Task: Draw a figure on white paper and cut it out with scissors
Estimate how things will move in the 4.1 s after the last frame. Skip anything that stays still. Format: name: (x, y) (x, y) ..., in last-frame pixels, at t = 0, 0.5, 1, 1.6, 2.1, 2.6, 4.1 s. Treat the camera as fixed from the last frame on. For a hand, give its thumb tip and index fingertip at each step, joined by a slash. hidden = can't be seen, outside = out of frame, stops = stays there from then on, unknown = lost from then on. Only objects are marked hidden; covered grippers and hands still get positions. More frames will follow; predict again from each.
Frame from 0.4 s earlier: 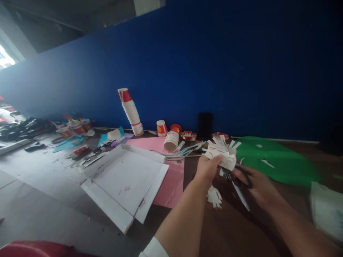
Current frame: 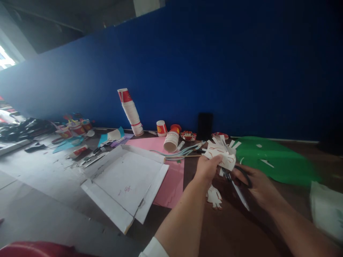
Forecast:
left hand: (224, 155)/(223, 156) (225, 154)/(223, 157) (230, 159)/(225, 161) (205, 141)/(211, 151) (208, 142)/(213, 153) (213, 144)/(213, 156) (220, 156)/(216, 154)
right hand: (227, 170)/(224, 168) (227, 172)/(223, 165) (226, 173)/(223, 166) (229, 166)/(227, 162) (229, 164)/(226, 164) (228, 164)/(225, 163) (224, 169)/(220, 174)

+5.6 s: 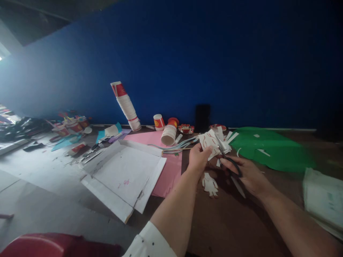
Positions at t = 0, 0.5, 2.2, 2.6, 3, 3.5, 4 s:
right hand: (219, 158)/(216, 159) (219, 158)/(215, 160) (220, 158)/(222, 168) (219, 158)/(220, 167) (221, 158)/(222, 168) (220, 157)/(223, 169) (219, 157)/(224, 172)

